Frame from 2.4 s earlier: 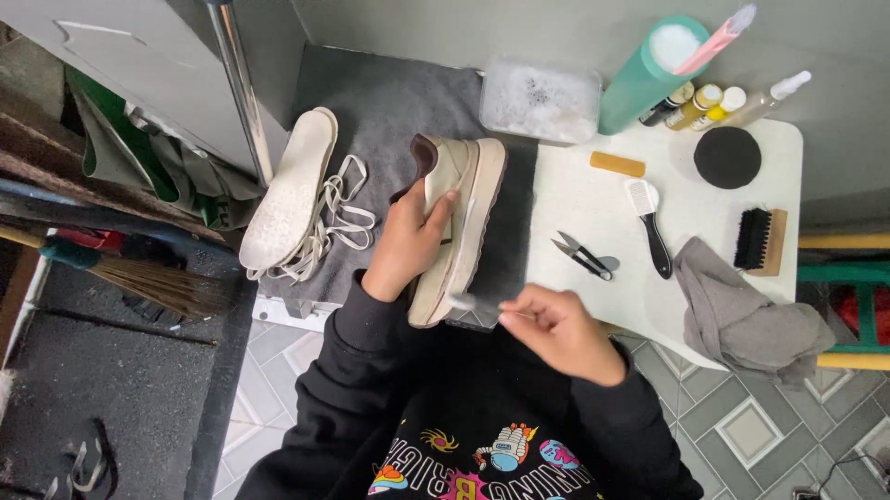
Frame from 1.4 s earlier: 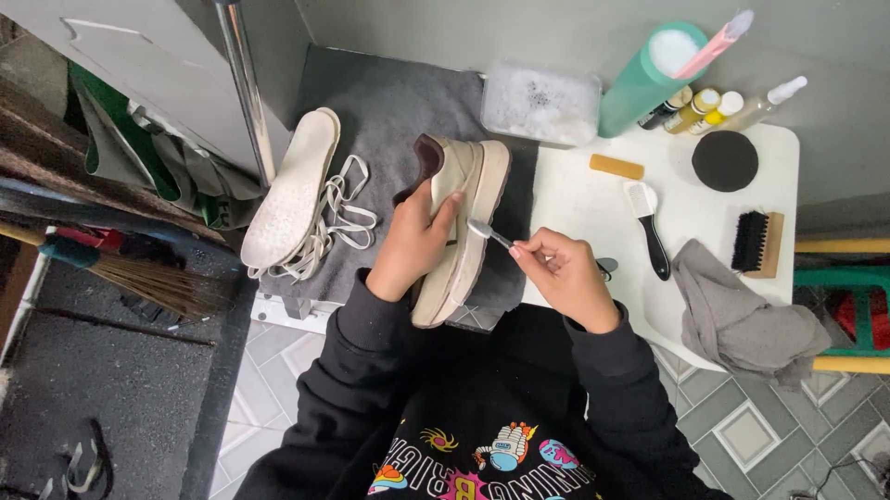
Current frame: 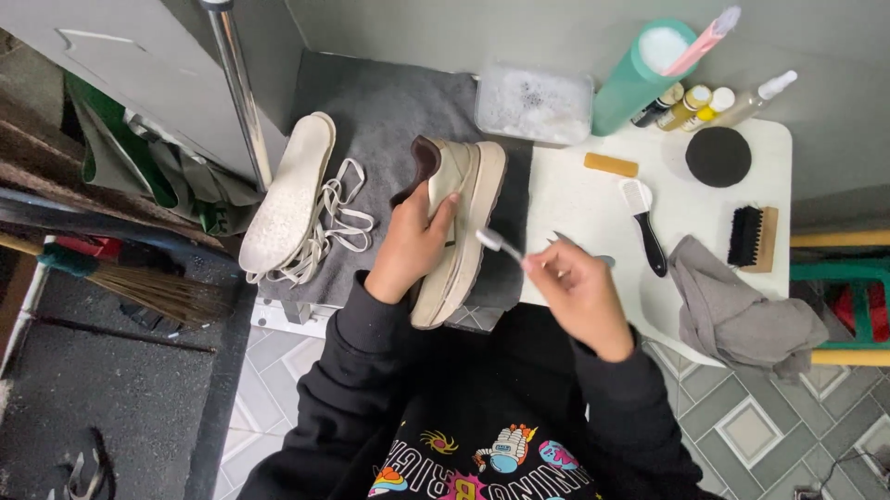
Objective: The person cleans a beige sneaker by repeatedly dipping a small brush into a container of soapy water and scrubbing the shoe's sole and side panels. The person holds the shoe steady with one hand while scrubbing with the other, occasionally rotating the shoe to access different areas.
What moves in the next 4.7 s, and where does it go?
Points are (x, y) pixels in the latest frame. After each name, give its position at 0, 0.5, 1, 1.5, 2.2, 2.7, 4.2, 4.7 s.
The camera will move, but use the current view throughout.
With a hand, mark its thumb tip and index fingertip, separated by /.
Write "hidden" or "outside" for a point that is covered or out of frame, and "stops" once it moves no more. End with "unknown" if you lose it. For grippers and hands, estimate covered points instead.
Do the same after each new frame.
small grey toothbrush: (512, 253) (507, 227) (505, 254) (501, 294) (502, 227) (504, 274) (579, 161) (565, 176)
left hand: (454, 190)/(449, 188) (453, 196)/(451, 195) (456, 198)/(454, 201) (456, 199)/(454, 203) (455, 195)/(455, 199) (459, 197)/(457, 210) (453, 195)/(445, 212) (452, 194)/(445, 213)
right hand: (528, 265)/(528, 268) (521, 238)/(525, 244) (520, 264)/(522, 275) (516, 307)/(521, 321) (514, 237)/(520, 251) (515, 286)/(520, 303) (590, 186)/(590, 183) (568, 199)/(568, 195)

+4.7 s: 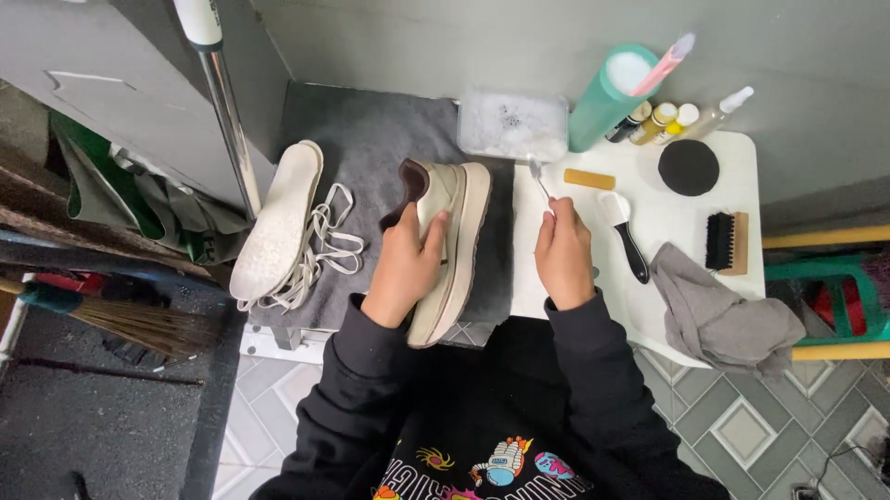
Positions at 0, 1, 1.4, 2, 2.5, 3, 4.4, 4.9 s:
small grey toothbrush: (547, 192) (491, 296) (492, 289) (485, 328) (470, 363) (482, 354) (477, 345) (478, 346)
left hand: (439, 214)/(433, 233) (419, 226)/(414, 217) (422, 224)/(415, 212) (428, 225)/(422, 212) (431, 225)/(425, 210) (427, 224)/(421, 212) (431, 225)/(423, 212) (432, 226)/(428, 217)
right hand: (551, 214)/(551, 209) (508, 306)/(511, 312) (512, 298)/(522, 311) (502, 337)/(511, 349) (481, 375)/(486, 385) (497, 367)/(498, 373) (495, 352)/(502, 367) (493, 350)/(507, 367)

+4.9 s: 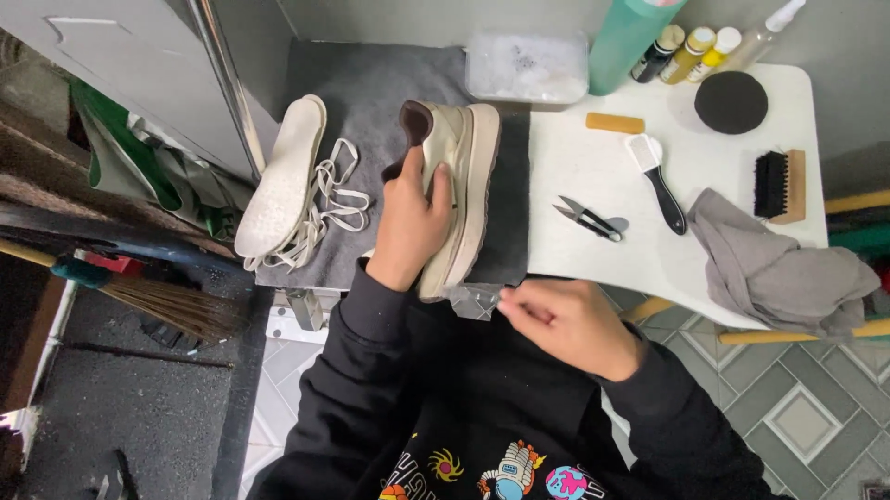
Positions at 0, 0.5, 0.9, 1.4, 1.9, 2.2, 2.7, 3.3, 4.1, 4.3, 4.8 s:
small grey toothbrush: (488, 296) (507, 260) (510, 259) (503, 263) (506, 255) (506, 242) (509, 212) (507, 220) (508, 181) (524, 149) (554, 66)
left hand: (436, 168)/(434, 163) (433, 167)/(432, 163) (435, 165)/(434, 162) (443, 169)/(440, 162) (438, 168)/(436, 162) (434, 167)/(434, 164) (431, 166)/(431, 167) (429, 165)/(428, 167) (429, 165)/(428, 164) (426, 166)/(425, 165) (430, 164)/(422, 184)
right hand: (505, 299)/(520, 317) (525, 269)/(539, 286) (518, 264)/(541, 287) (516, 270)/(532, 285) (522, 262)/(525, 271) (522, 248)/(525, 257) (525, 224)/(527, 230) (517, 220)/(525, 227) (519, 188)/(525, 188) (538, 156)/(538, 157) (562, 64)/(567, 76)

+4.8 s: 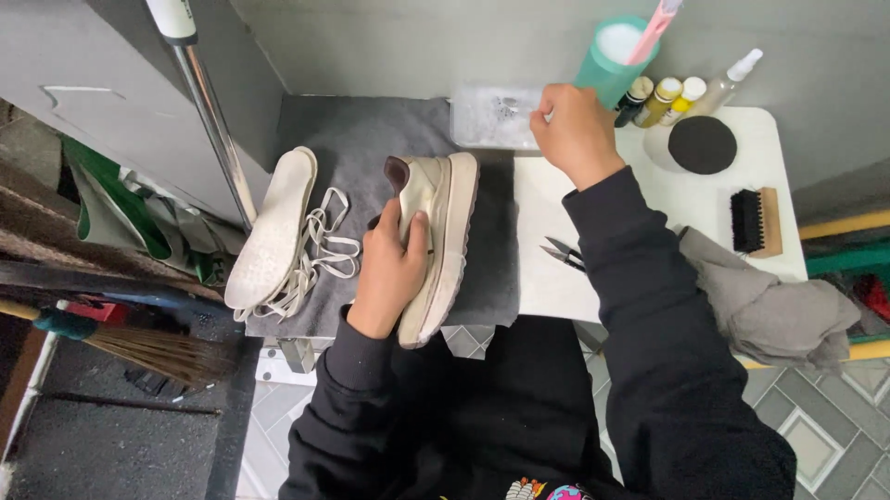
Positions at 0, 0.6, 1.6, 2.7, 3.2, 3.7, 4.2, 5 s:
beige sneaker: (432, 243) (431, 243) (431, 242) (432, 243) (434, 248) (430, 248) (440, 240) (534, 198)
small grey toothbrush: (534, 115) (496, 201) (490, 232) (497, 221) (489, 258) (492, 265) (501, 259) (584, 245)
left hand: (418, 215)/(411, 233) (410, 217)/(412, 218) (411, 218)/(413, 214) (413, 217)/(412, 219) (420, 215)/(414, 208) (422, 208)/(408, 241) (435, 198)/(434, 227) (524, 165)/(478, 202)
right hand: (541, 113)/(547, 124) (516, 198)/(512, 196) (501, 236)/(507, 243) (510, 230)/(515, 233) (503, 264)/(511, 268) (501, 271)/(517, 285) (512, 271)/(537, 289) (600, 264)/(627, 282)

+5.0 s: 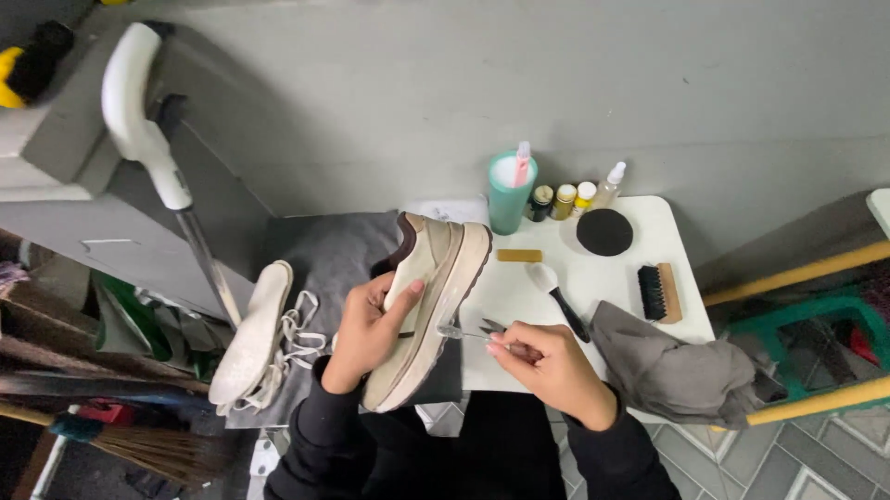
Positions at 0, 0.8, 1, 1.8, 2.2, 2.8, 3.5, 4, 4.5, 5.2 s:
beige sneaker: (428, 306) (466, 302) (437, 307) (375, 313) (411, 315) stops
small grey toothbrush: (478, 336) (511, 330) (480, 347) (413, 362) (437, 365) (439, 379) (451, 338) (453, 345) (449, 336) (450, 326)
left hand: (418, 282)/(386, 313) (458, 287)/(444, 316) (428, 291)/(420, 318) (367, 294)/(357, 321) (399, 299)/(393, 322) stops
right hand: (491, 350)/(514, 363) (519, 350)/(530, 360) (493, 357)/(511, 370) (428, 368)/(432, 372) (450, 370)/(455, 373) (453, 386)/(459, 389) (465, 347)/(467, 353) (466, 352)/(470, 357) (464, 343)/(468, 348) (465, 333)/(470, 340)

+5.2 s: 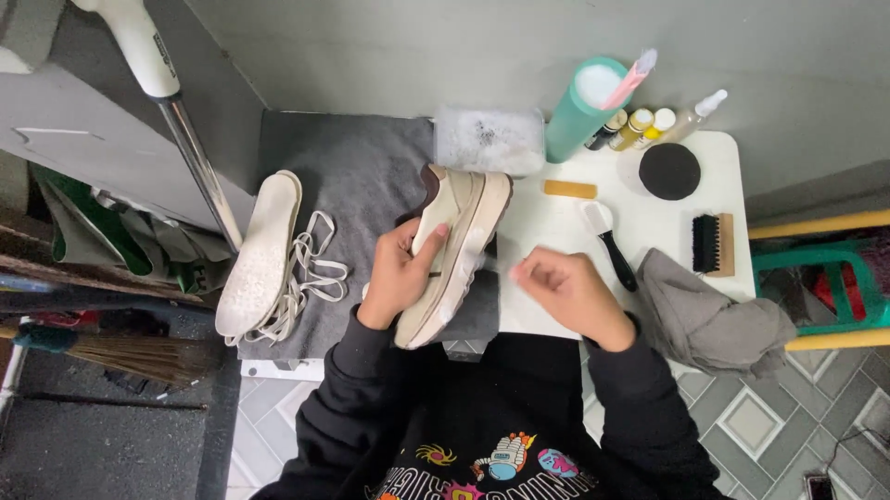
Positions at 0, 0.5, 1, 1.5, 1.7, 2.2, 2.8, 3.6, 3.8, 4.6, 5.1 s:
small grey toothbrush: (501, 268) (497, 289) (487, 327) (484, 329) (498, 313) (498, 305) (479, 341) (486, 330) (476, 349) (491, 322) (496, 307)
right hand: (518, 277)/(523, 286) (514, 302)/(520, 309) (500, 339)/(505, 347) (495, 340)/(503, 353) (509, 326)/(529, 346) (514, 320)/(527, 336) (489, 348)/(499, 361) (499, 349)/(502, 349) (485, 361)/(497, 366) (500, 327)/(504, 340) (510, 318)/(515, 326)

